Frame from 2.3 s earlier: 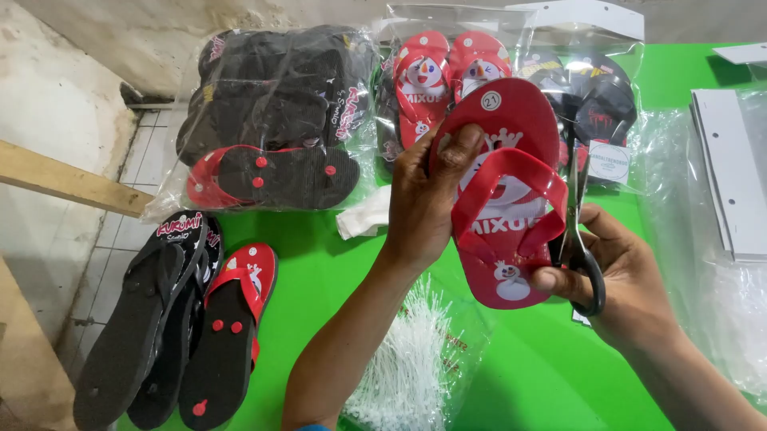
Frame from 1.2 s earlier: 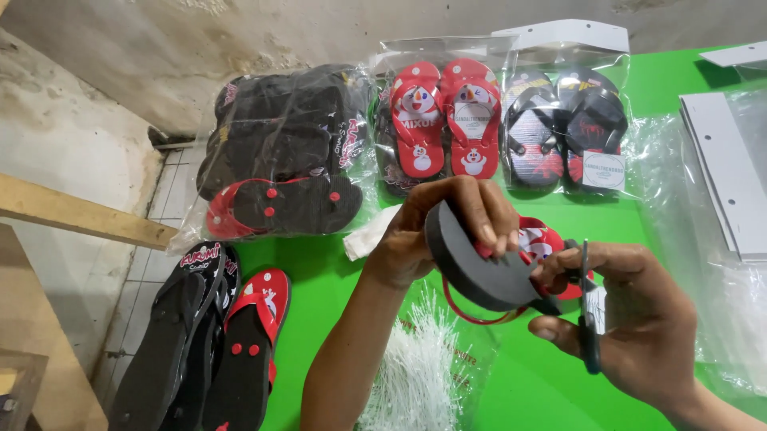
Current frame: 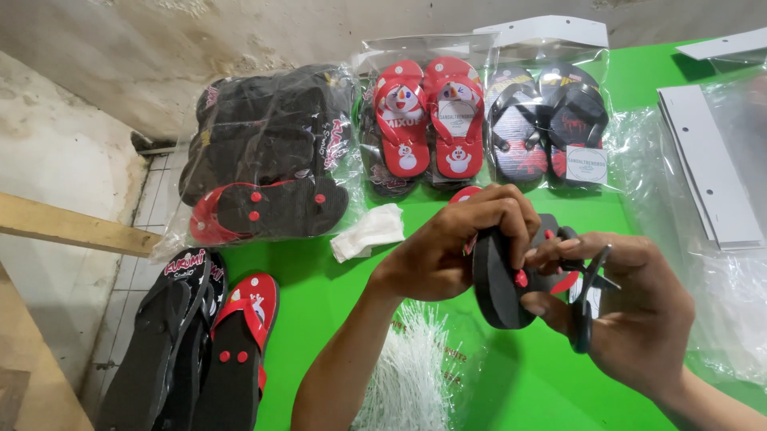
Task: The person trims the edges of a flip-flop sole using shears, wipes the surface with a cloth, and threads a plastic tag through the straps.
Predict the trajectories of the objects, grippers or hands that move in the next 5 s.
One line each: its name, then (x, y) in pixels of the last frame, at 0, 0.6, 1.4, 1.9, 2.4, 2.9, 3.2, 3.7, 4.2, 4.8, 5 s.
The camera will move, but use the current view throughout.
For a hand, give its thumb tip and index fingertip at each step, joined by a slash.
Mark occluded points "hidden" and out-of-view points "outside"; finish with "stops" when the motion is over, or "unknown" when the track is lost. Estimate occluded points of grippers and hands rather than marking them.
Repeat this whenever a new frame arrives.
black-handled scissors: (587, 287) (640, 252) (634, 224) (573, 301) (552, 307) (572, 290) (640, 213) (633, 196) (543, 225) (654, 213) (690, 208)
small red Mixue flip-flop: (509, 269) (520, 275) (509, 279) (451, 259) (435, 276) (481, 240) (524, 238) (539, 266) (430, 192) (450, 206) (474, 237)
large red Mixue flip-flop: (554, 266) (554, 266) (554, 266) (554, 266) (554, 266) (554, 266) (554, 266) (526, 250) (509, 240) (591, 225) (614, 248)
left hand: (514, 255)/(512, 265) (502, 259)/(526, 251) (488, 201)/(501, 211) (387, 184)/(433, 196) (427, 197)/(421, 209) (438, 184)/(442, 175) (498, 197)/(497, 182) (542, 223)/(532, 199) (396, 147)/(383, 119) (428, 153)/(421, 140) (469, 180)/(461, 165)
right hand: (529, 310)/(575, 255) (576, 296)/(599, 238) (567, 264)/(598, 214) (518, 329)/(535, 271) (509, 322)/(528, 274) (523, 330)/(559, 258) (575, 255)/(601, 197) (577, 236)/(594, 195) (520, 250)/(552, 219) (637, 228)/(653, 176) (659, 236)/(683, 186)

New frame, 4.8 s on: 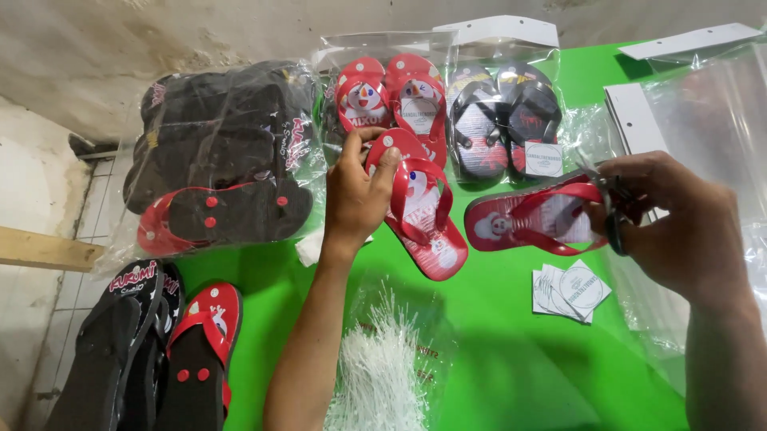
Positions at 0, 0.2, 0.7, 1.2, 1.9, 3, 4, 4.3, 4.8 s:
black-handled scissors: (608, 204) (639, 198) (633, 224) (690, 233) (738, 222) (739, 184) (696, 186) (688, 198) (671, 199)
small red Mixue flip-flop: (417, 204) (443, 234) (465, 273) stops
large red Mixue flip-flop: (551, 218) (573, 239) (565, 208) (594, 191) (580, 167) (504, 110) (533, 180) (536, 202) (531, 201)
left hand: (393, 150)/(385, 138) (434, 177)/(426, 163) (517, 281)/(499, 257) (514, 245)/(512, 227) (500, 230)/(501, 193) (479, 232)/(477, 188) (543, 280)/(549, 236) (548, 273)/(554, 245) (523, 244)/(516, 209)
right hand: (593, 219)/(605, 168) (613, 225)/(633, 178) (604, 241)/(632, 184) (633, 244)/(688, 184) (648, 234)/(727, 153) (645, 223)/(696, 137) (625, 246)/(635, 162) (602, 229)/(640, 176) (589, 230)/(635, 176)

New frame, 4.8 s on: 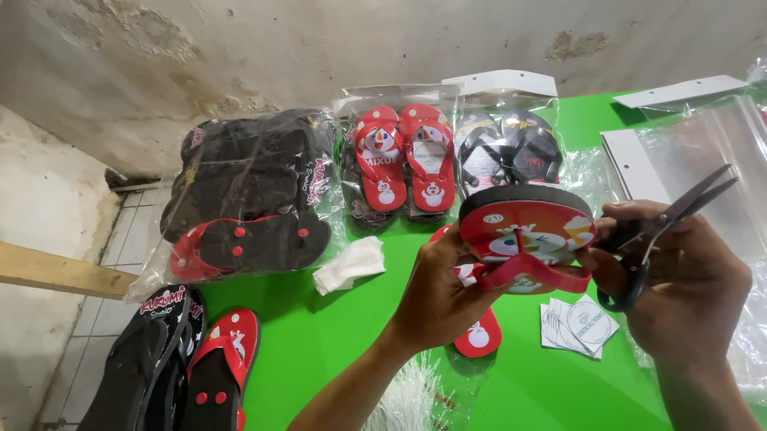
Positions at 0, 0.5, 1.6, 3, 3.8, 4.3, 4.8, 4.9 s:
black-handled scissors: (651, 233) (643, 229) (653, 248) (532, 312) (535, 316) (536, 320) (537, 315) (543, 312)
large red Mixue flip-flop: (525, 233) (532, 250) (517, 231) (389, 215) (392, 218) (396, 222) stops
left hand: (519, 271)/(513, 240) (507, 255)/(515, 232) (465, 237)/(458, 199) (381, 226)/(357, 191) (385, 232)/(362, 196) (390, 235)/(370, 199) (394, 239)/(369, 189) (394, 237)/(370, 189)
right hand: (580, 261)/(618, 213) (573, 259)/(613, 206) (584, 261)/(627, 217) (499, 347)/(518, 281) (500, 353)/(525, 292) (501, 362)/(519, 294) (503, 345)/(532, 295) (511, 362)/(525, 292)

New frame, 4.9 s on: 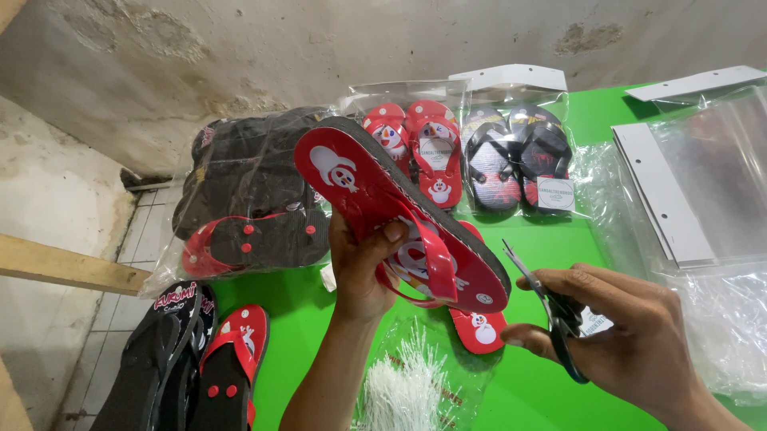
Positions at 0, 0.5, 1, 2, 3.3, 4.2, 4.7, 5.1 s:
black-handled scissors: (546, 304) (542, 312) (545, 310) (545, 308) (555, 309) (566, 297) (618, 269) (649, 225)
large red Mixue flip-flop: (404, 218) (411, 221) (419, 224) (426, 227) (447, 239) (450, 237) (472, 299) (506, 172)
left hand: (397, 229)/(373, 182) (408, 233)/(385, 183) (416, 238)/(396, 189) (428, 244)/(407, 196) (454, 258)/(437, 209) (437, 228)/(435, 192) (465, 261)/(472, 201) (448, 213)/(509, 253)
right hand: (514, 354)/(529, 284) (504, 333)/(532, 290) (508, 348)/(533, 291) (511, 354)/(531, 290) (519, 350)/(540, 294) (552, 361)/(527, 261) (575, 302)/(615, 231) (585, 245)/(627, 210)

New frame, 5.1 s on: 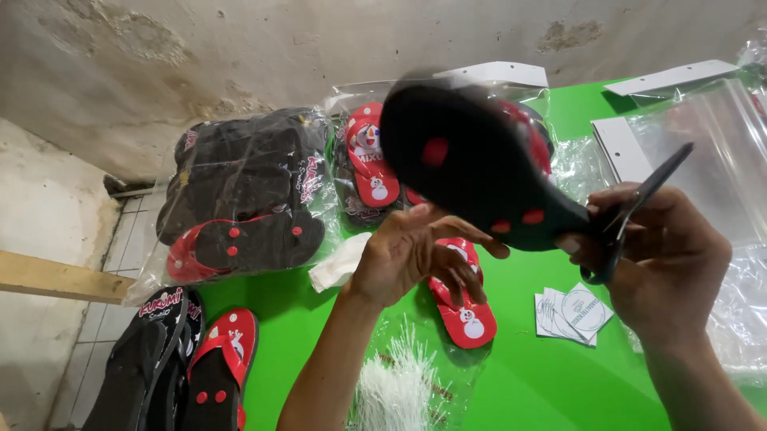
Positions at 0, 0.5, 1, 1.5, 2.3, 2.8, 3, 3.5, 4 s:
black-handled scissors: (623, 215) (540, 253) (536, 262) (540, 260) (542, 258) (541, 256) (554, 249) (586, 242) (595, 274)
large red Mixue flip-flop: (485, 168) (411, 156) (400, 149) (402, 151) (412, 155) (421, 157) (423, 163) (484, 201) (437, 216)
left hand: (428, 210)/(490, 248) (450, 232)/(440, 217) (446, 240)/(439, 213) (451, 242)/(438, 241) (458, 242)/(448, 230) (463, 239)/(448, 235) (463, 234)/(457, 213) (483, 244)/(492, 232) (473, 246)/(470, 247)
right hand: (563, 238)/(602, 201) (518, 312)/(531, 223) (516, 314)/(538, 241) (518, 315)/(536, 237) (514, 308)/(536, 237) (518, 297)/(536, 244) (520, 281)/(553, 230) (540, 238)/(585, 217) (523, 278)/(569, 244)

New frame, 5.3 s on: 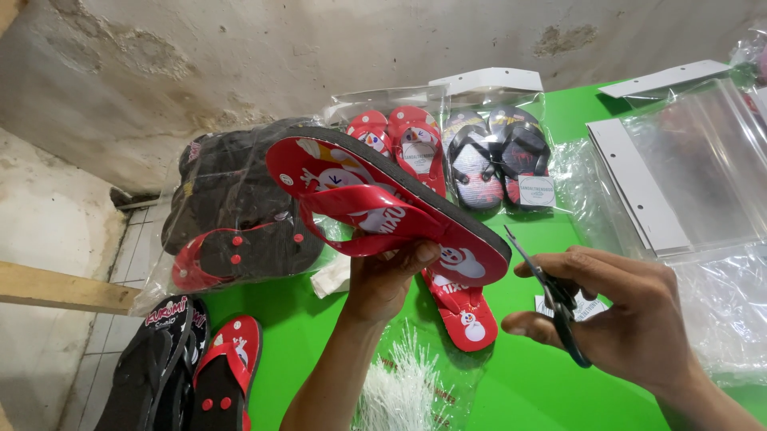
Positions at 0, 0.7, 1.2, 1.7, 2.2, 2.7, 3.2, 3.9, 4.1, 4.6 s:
large red Mixue flip-flop: (388, 210) (385, 212) (387, 214) (394, 219) (398, 219) (406, 221) (413, 224) (425, 227) (426, 231) (433, 232)
left hand: (431, 250)/(417, 225) (426, 260)/(406, 219) (432, 266)/(428, 244) (442, 272)/(450, 253) (442, 271)/(448, 250) (452, 273)/(455, 251) (455, 277)/(463, 256) (465, 281)/(476, 262) (463, 282)/(474, 265) (465, 285)/(467, 259)
right hand: (507, 337)/(525, 269) (514, 356)/(529, 277) (514, 346)/(537, 283) (516, 357)/(528, 281) (510, 338)/(536, 285) (514, 341)/(532, 284) (513, 352)/(532, 279) (515, 349)/(533, 278) (512, 336)/(533, 288) (513, 343)/(533, 281)

